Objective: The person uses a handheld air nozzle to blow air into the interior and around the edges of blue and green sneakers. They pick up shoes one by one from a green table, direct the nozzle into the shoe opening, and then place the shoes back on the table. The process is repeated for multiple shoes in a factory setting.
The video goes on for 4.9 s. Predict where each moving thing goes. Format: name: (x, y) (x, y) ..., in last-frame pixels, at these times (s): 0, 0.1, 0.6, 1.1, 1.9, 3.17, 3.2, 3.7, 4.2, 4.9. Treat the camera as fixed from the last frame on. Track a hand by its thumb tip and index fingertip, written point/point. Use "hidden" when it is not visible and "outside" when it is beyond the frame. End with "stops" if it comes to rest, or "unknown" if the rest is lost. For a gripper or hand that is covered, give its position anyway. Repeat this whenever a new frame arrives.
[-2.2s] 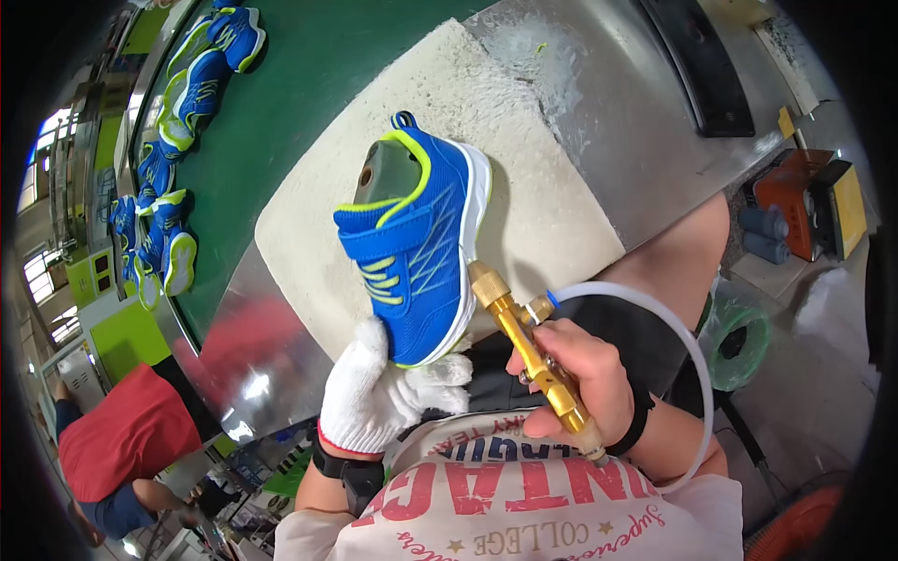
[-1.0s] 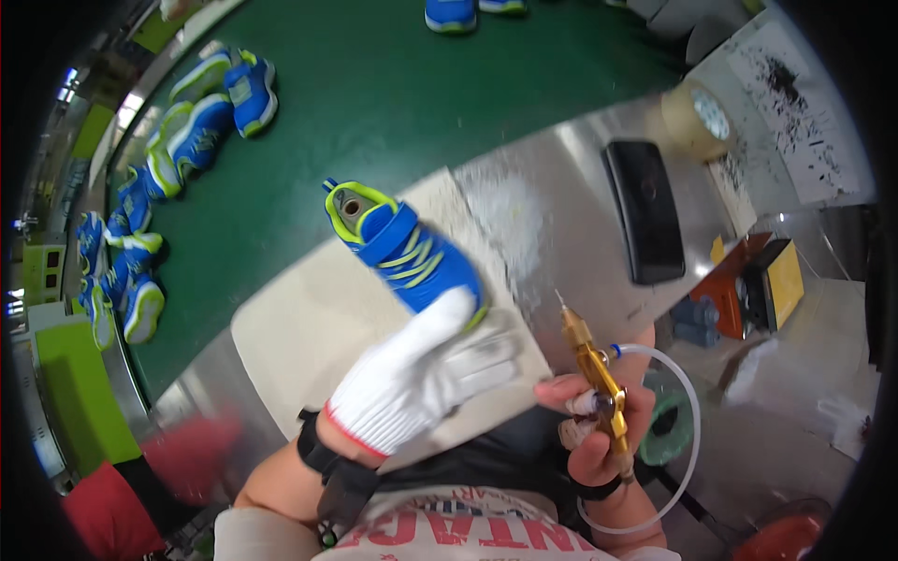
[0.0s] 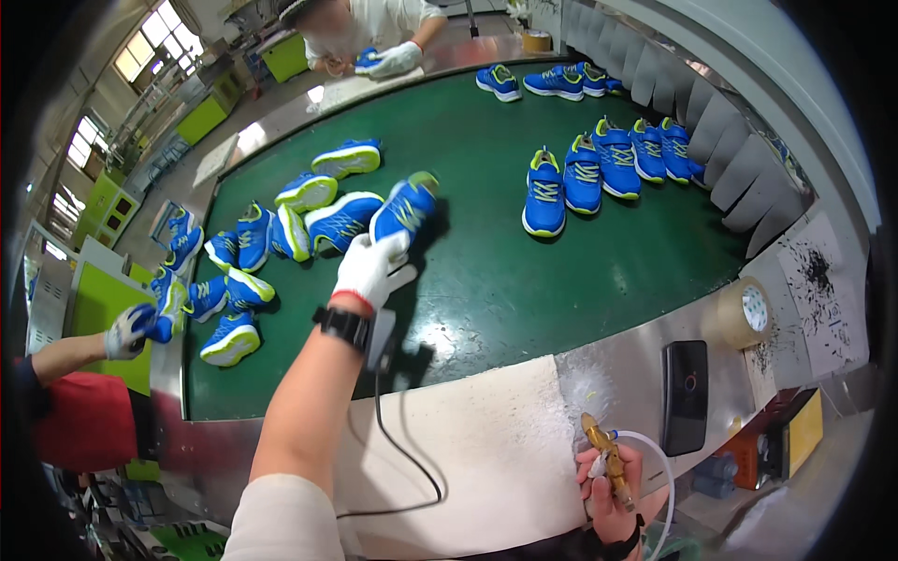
brass air nozzle with hose: (609, 460) (595, 470) outside (562, 535) (552, 531) outside outside (609, 492) (604, 469) outside
blue and green sneaker: (403, 213) (403, 252) (475, 517) (495, 473) (443, 480) (538, 481) (537, 478) (473, 365) (535, 202) (535, 202)
blue and green sneaker: (344, 220) (344, 220) (344, 220) (344, 220) (344, 220) (344, 220) (344, 220) (344, 220) (344, 220) (429, 512)
left hand: (398, 255)/(398, 238) (387, 263)/(372, 250) (484, 534)/(504, 479) (500, 463)/(505, 414) (375, 474)/(402, 460) (575, 490)/(612, 502) (573, 486)/(612, 501) (459, 380)/(481, 383) (456, 204)/(446, 172) (420, 519)/(418, 459)
right hand: (597, 480)/(608, 447) (585, 486)/(603, 451) outside outside/(567, 525) (583, 556)/(546, 512) outside/(583, 560) outside/(581, 560) (603, 522)/(618, 473) (594, 488)/(604, 453) outside/(516, 558)

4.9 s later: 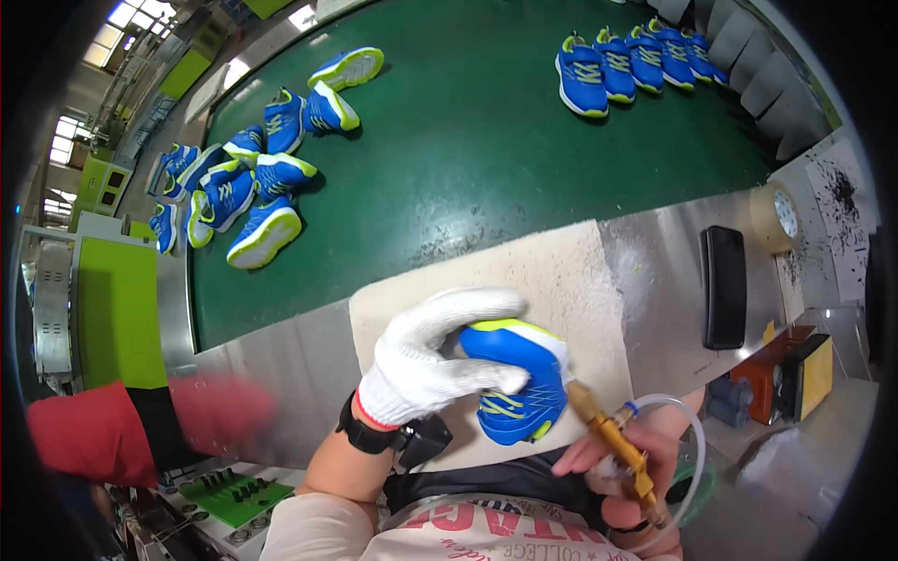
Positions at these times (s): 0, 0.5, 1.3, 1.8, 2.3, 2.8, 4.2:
brass air nozzle with hose: (615, 446) (634, 418) (604, 423) (564, 495) (647, 492) (625, 467) (633, 343)
blue and green sneaker: (516, 381) (551, 351) (453, 364) (502, 389) (589, 397) (576, 340) (535, 92)
left hand: (514, 385)/(508, 309) (562, 353)/(567, 282) (401, 354)/(425, 336) (457, 443)/(512, 437) (610, 424)/(642, 408) (612, 355)/(644, 376) (231, 226)/(221, 243)
right hand: (628, 521)/(628, 420) (626, 510)/(644, 405) (627, 458)/(594, 404) (538, 541)/(567, 473) (644, 538)/(653, 476) (593, 515)/(629, 460) (635, 355)/(636, 327)

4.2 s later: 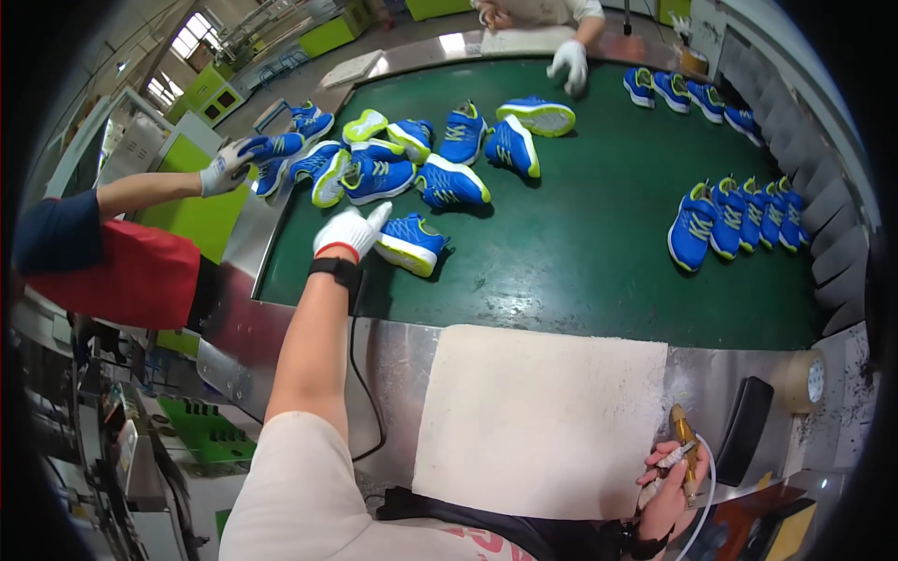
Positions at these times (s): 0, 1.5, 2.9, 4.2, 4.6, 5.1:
brass air nozzle with hose: (685, 449) (591, 512) outside outside (633, 560) outside
blue and green sneaker: (410, 244) (573, 409) (578, 474) (589, 439) (574, 444) (546, 444)
left hand: (383, 205)/(361, 213) (568, 366)/(582, 335) (579, 520)/(603, 523) (604, 462)/(645, 498) (572, 488)/(606, 505) (521, 520)/(551, 508)
right hand: (684, 458)/(690, 438) outside/(601, 501) outside outside outside/(643, 556) outside/(600, 547)

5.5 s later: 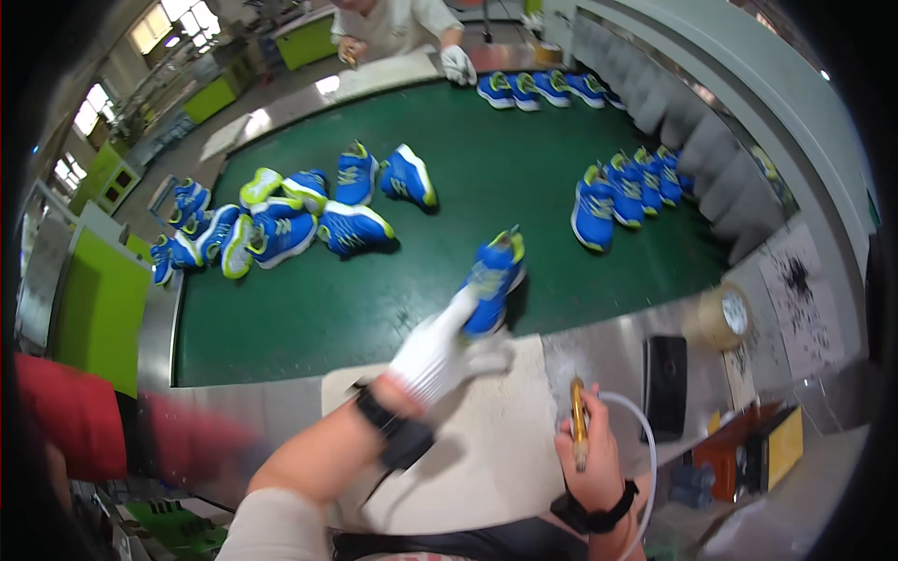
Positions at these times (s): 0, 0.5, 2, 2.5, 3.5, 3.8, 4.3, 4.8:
brass air nozzle with hose: (579, 424) (561, 443) (523, 480) (516, 494) (514, 502) (512, 490) (510, 510) (490, 533)
blue and green sneaker: (492, 283) (552, 209) stops
blue and green sneaker: (408, 175) (407, 177) (401, 480) (403, 492) (442, 450) (442, 422) (409, 433) (406, 477)
left hand: (466, 294)/(495, 312) (412, 196)/(419, 187) (388, 483)/(364, 428) (402, 492)/(376, 447) (452, 475)/(473, 410) (444, 421)/(451, 366) (363, 369)/(383, 344) (345, 495)/(372, 490)
right hand: (553, 448)/(581, 400) (535, 468)/(560, 411) (501, 494)/(534, 457) (492, 509)/(527, 474) outside/(525, 492) outside/(522, 481) (544, 556)/(513, 501) outside/(481, 521)

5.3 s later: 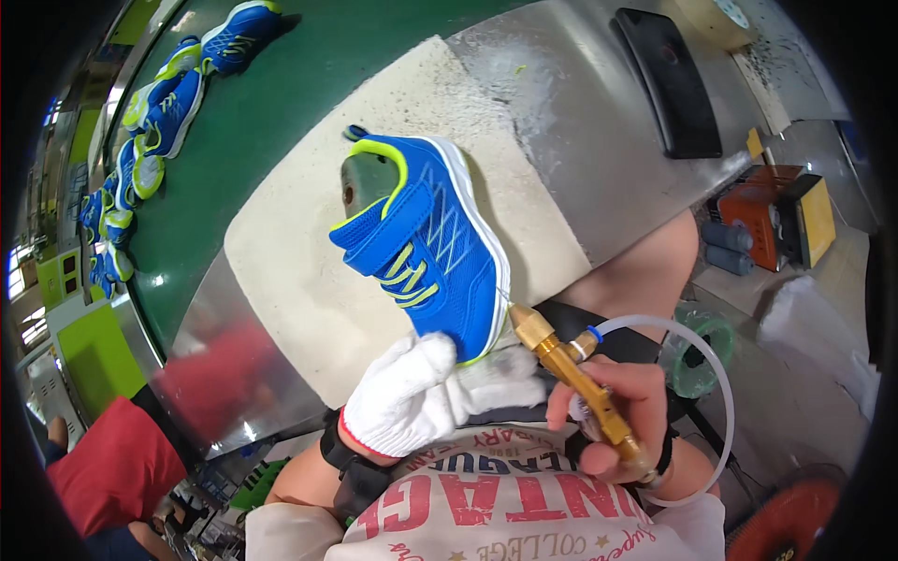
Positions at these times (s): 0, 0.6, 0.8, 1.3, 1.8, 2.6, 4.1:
brass air nozzle with hose: (581, 388) (622, 339) (624, 316) (583, 125) (566, 140) (466, 347) (441, 391)
blue and green sneaker: (428, 245) (464, 117) (399, 109) outside outside stops
blue and green sneaker: (240, 36) (240, 36) (240, 36) (240, 36) (226, 55) (326, 270) (342, 292)
left hand: (428, 335)/(496, 306) (519, 148)/(611, 171) (500, 145)/(574, 176) outside (233, 50)/(231, 17) (331, 300)/(316, 173) (281, 361)/(359, 347)
right hand: (565, 483)/(571, 369) (589, 451)/(639, 314) (595, 430)/(637, 300) (606, 145)/(582, 124) (557, 165)/(558, 120) (499, 527)/(476, 321) (425, 469)/(429, 370)

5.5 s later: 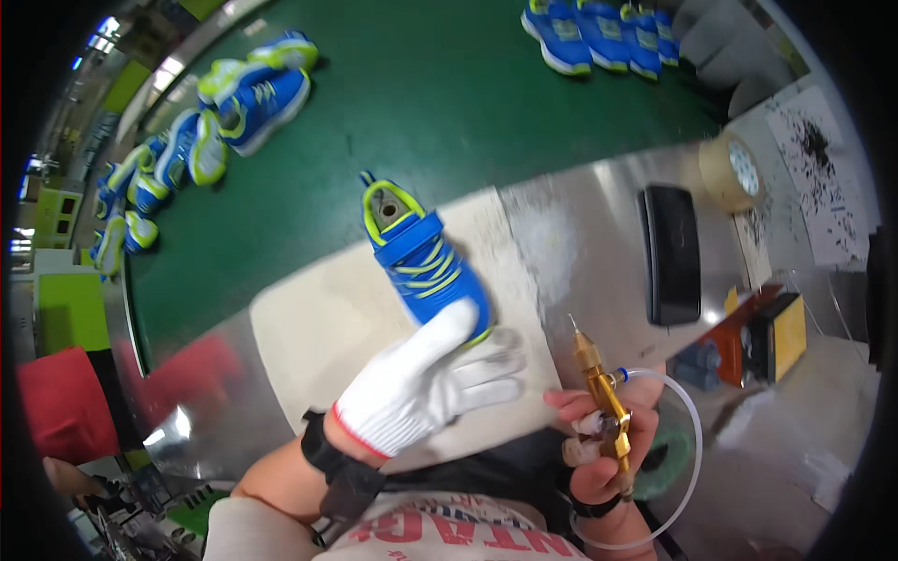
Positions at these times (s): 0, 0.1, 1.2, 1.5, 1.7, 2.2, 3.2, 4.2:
brass air nozzle with hose: (603, 404) (609, 349) (591, 308) (589, 314) (588, 313) (607, 301) (626, 332) (588, 329)
blue and green sneaker: (425, 262) (389, 195) (534, 25) stops
left hand: (462, 306)/(495, 314) (383, 239)/(422, 253) (307, 407)/(284, 381) (300, 407)/(283, 388) (297, 407)/(281, 391) (306, 397)/(291, 380) (294, 396)/(281, 376) (282, 246)/(275, 235)
right hand: (600, 480)/(607, 394) (620, 402)/(607, 345) (597, 324)/(587, 308) (598, 324)/(587, 309) (596, 320)/(583, 305) (604, 303)/(591, 288) (650, 335)/(623, 308) (579, 354)/(589, 299)

